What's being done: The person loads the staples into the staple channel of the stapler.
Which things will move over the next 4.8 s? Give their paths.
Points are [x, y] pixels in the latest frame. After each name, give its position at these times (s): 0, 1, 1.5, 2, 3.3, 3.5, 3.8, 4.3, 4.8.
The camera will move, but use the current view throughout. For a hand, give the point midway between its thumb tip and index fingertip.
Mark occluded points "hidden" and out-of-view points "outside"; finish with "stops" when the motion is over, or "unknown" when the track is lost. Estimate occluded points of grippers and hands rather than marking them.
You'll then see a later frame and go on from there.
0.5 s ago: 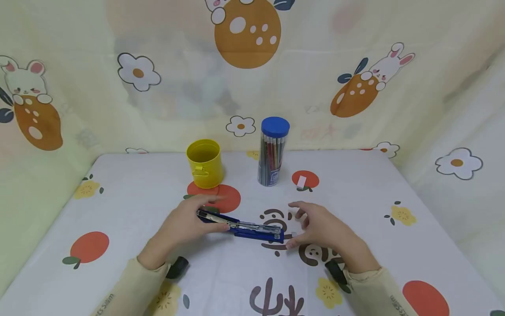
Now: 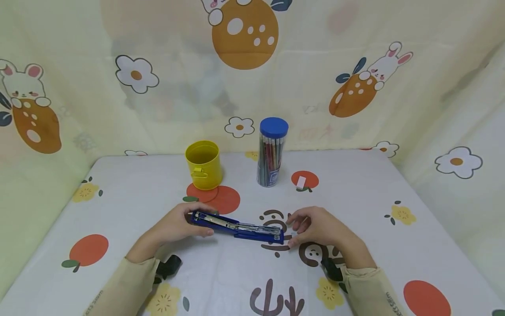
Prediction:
small strip of staples: [294, 235] [294, 235] [294, 235] [294, 235] [293, 235] [293, 235] [290, 229] [281, 226] [275, 228]
right hand: [294, 232] [296, 235] [297, 235] [298, 235] [298, 234] [298, 234] [296, 229] [288, 227] [283, 229]

